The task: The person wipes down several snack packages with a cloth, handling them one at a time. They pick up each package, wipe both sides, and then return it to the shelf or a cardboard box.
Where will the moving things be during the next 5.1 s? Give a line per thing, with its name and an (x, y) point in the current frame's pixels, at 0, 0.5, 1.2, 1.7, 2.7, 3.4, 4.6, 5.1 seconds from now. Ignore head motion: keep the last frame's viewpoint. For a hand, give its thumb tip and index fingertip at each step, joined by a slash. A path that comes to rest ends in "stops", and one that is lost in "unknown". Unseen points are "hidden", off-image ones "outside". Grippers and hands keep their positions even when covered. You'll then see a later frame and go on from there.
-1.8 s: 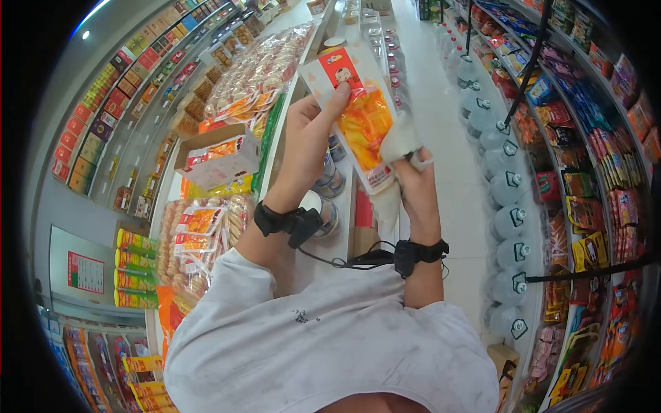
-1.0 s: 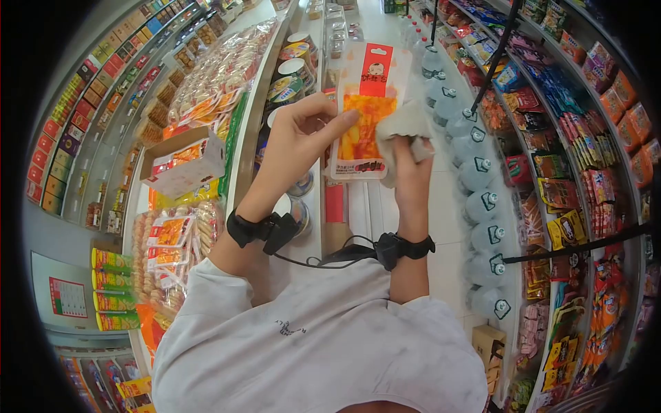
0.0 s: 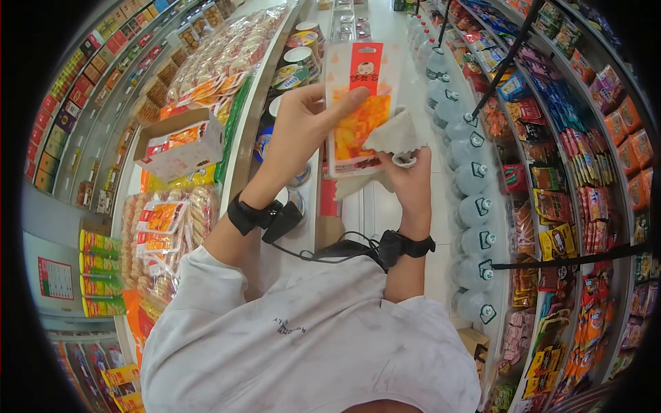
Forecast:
grey-white wiping cloth: (393, 139) (401, 140) (384, 144) (399, 143) (393, 136) (389, 138) (389, 149) (384, 128)
orange snack packet with red label: (362, 108) (363, 73) (360, 69) (360, 83) (205, 95) (205, 95) hidden hidden
orange snack packet with red label: (178, 138) (178, 138) (178, 138) (178, 138) hidden (170, 139) (384, 107) (342, 83)
left hand: (365, 99)/(365, 104) (356, 96)/(358, 99) (367, 103)/(368, 90) (356, 104)/(359, 103) (181, 76)/(179, 80) (201, 136)/(172, 102) (387, 131)/(396, 102) (359, 87)/(364, 75)
right hand: (379, 146)/(396, 138) (412, 123)/(414, 116) (410, 126)/(400, 111) (394, 125)/(403, 116) (404, 122)/(402, 118) (397, 120)/(399, 119) (418, 118)/(389, 105) (367, 121)/(371, 109)

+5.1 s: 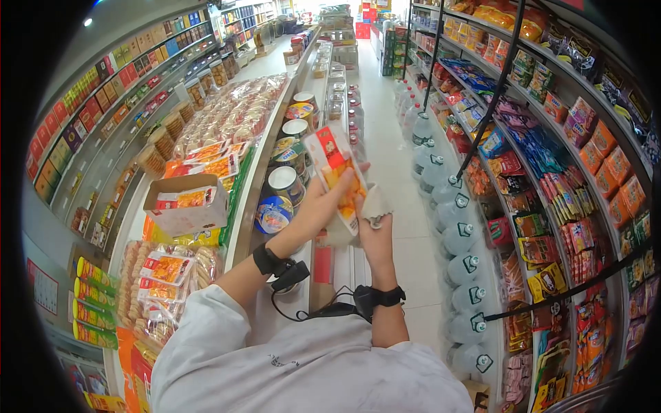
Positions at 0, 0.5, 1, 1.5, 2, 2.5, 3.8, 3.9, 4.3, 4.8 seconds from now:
grey-white wiping cloth: (372, 206) (363, 189) (385, 202) (331, 209) (363, 215) (366, 210) (395, 203) (393, 204) (338, 226) (364, 209)
orange snack packet with red label: (339, 173) (346, 172) (352, 237) (319, 165) (336, 182) (352, 182) (375, 171) (379, 165) (326, 139) (213, 150)
left hand: (352, 174)/(355, 161) (336, 157)/(355, 160) (383, 208)/(378, 208) (301, 149)/(325, 154) (328, 153)/(333, 151) (355, 178)/(365, 164) (354, 178)/(344, 153) (369, 191)/(362, 169) (327, 156)/(333, 157) (202, 133)/(186, 126)
right hand: (358, 201)/(361, 189) (359, 208)/(362, 189) (378, 202)/(371, 196) (323, 228)/(325, 205) (354, 207)/(347, 196) (353, 219)/(341, 208) (370, 207)/(374, 198) (368, 211)/(371, 199) (350, 237)/(344, 220) (380, 222)/(378, 207)

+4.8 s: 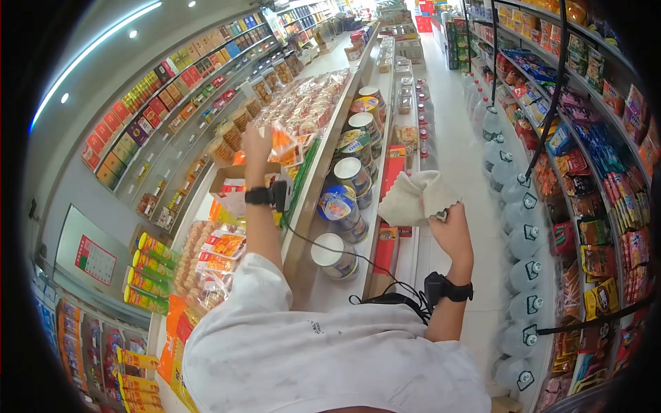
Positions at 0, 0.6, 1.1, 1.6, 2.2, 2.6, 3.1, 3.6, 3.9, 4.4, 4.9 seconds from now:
grey-white wiping cloth: (416, 197) (421, 194) (441, 184) (480, 198) (458, 196) (431, 158) (453, 138) (453, 117) (445, 128) (426, 150) (377, 165)
orange snack packet with red label: (236, 187) (263, 179) (365, 117) (507, 176) (453, 130) (416, 131) (429, 124) (447, 124) (410, 111) (385, 159) (324, 197)
left hand: (265, 125)/(250, 120) (276, 181)/(262, 179) (308, 144)/(303, 142) (434, 183)/(404, 135) (415, 144)/(419, 138) (408, 147)/(423, 149) (428, 131)/(424, 124) (440, 123)/(450, 125) (406, 115)/(420, 110) (391, 145)/(371, 147) (313, 172)/(317, 169)
right hand: (431, 211)/(430, 196) (426, 200)/(430, 190) (451, 180)/(438, 172) (467, 190)/(465, 184) (460, 178)/(458, 180) (417, 172)/(422, 155) (452, 130)/(441, 135) (445, 131)/(447, 123) (450, 145)/(442, 128) (419, 169)/(411, 160) (372, 173)/(365, 176)

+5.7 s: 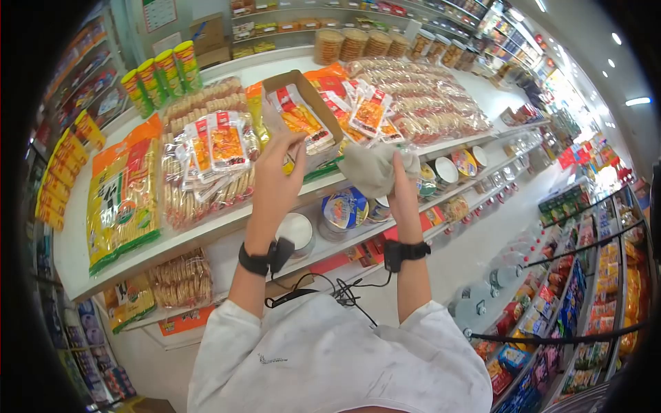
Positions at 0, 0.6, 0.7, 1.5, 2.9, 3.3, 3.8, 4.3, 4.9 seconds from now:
grey-white wiping cloth: (376, 167) (418, 202) (419, 203) (423, 206) (405, 194) (430, 210) (433, 189) (414, 204) (411, 225)
orange snack packet with red label: (301, 118) (307, 113) (313, 116) (397, 181) (379, 162) (414, 170) (401, 214) (387, 161) (420, 197)
left hand: (304, 148)/(302, 138) (334, 128)/(321, 126) (335, 117)/(324, 117) (392, 191)/(387, 159) (366, 132)/(383, 133) (415, 164)/(404, 136) (421, 185)/(429, 192) (390, 141)/(402, 143) (415, 189)/(415, 194)
right hand: (401, 154)/(396, 149) (440, 194)/(434, 184) (442, 196)/(435, 186) (414, 197)/(413, 187) (398, 206)/(394, 190) (405, 215)/(412, 202) (425, 187)/(436, 176) (402, 208)/(415, 191) (395, 223)/(398, 214)

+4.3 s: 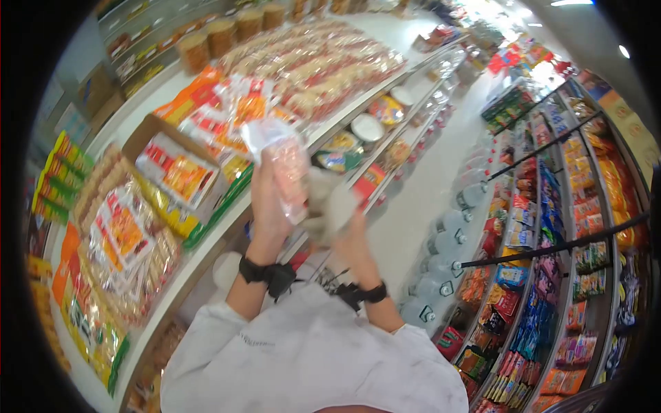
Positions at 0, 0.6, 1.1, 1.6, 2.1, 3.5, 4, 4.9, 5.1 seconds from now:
grey-white wiping cloth: (330, 206) (338, 230) (358, 234) (355, 237) (353, 236) (356, 226) (355, 187) (343, 205) (344, 187)
orange snack packet with red label: (282, 167) (339, 186) (280, 133) (233, 147) stops
orange snack packet with red label: (178, 170) (178, 170) (178, 170) (182, 169) (176, 165) (315, 188) (330, 198) (333, 188) (320, 205)
left hand: (267, 152)/(286, 143) (324, 192)/(330, 191) (273, 131)/(266, 128) (197, 158)/(174, 147) (189, 159)/(173, 144) (307, 172)/(319, 157) (326, 171)/(346, 170) (327, 184)/(335, 168) (328, 181)/(339, 175)
right hand: (318, 219)/(327, 190) (319, 235)/(318, 224) (340, 233)/(342, 226) (338, 238)/(340, 230) (339, 236)/(340, 225) (340, 217)/(344, 200) (328, 213)/(347, 171) (333, 223)/(352, 176) (333, 207)/(346, 164)

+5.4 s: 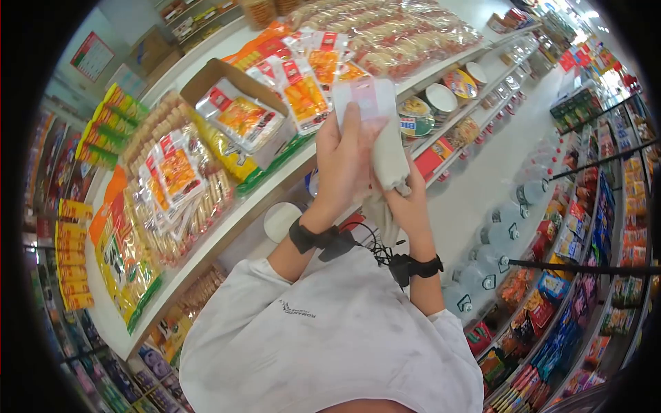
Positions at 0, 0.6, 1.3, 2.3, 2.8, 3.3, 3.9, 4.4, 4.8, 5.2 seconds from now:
grey-white wiping cloth: (389, 165) (400, 192) (423, 182) (412, 194) (433, 172) (422, 190) (424, 139) (433, 167) (433, 168) (415, 151)
orange snack packet with red label: (364, 129) (351, 124) (382, 111) (309, 72) stops
orange snack packet with red label: (239, 114) (239, 114) (239, 114) (239, 116) (399, 176) (384, 161) (397, 201) (393, 145) (410, 150) (373, 175)
left hand: (361, 109)/(370, 103) (356, 120)/(361, 116) (375, 127)/(354, 92) (263, 112)/(240, 97) (395, 209)/(411, 152) (387, 134)/(392, 115) (415, 149)/(419, 159) (403, 120)/(392, 99) (412, 136)/(409, 105) (373, 122)/(413, 128)
right hand: (385, 185)/(392, 144) (415, 201)/(410, 161) (416, 172)/(418, 168) (415, 183)/(412, 179) (431, 174)/(413, 159) (402, 180)/(417, 157) (420, 146)/(413, 129) (411, 163)/(423, 145) (423, 169)/(421, 150) (394, 160)/(397, 140)

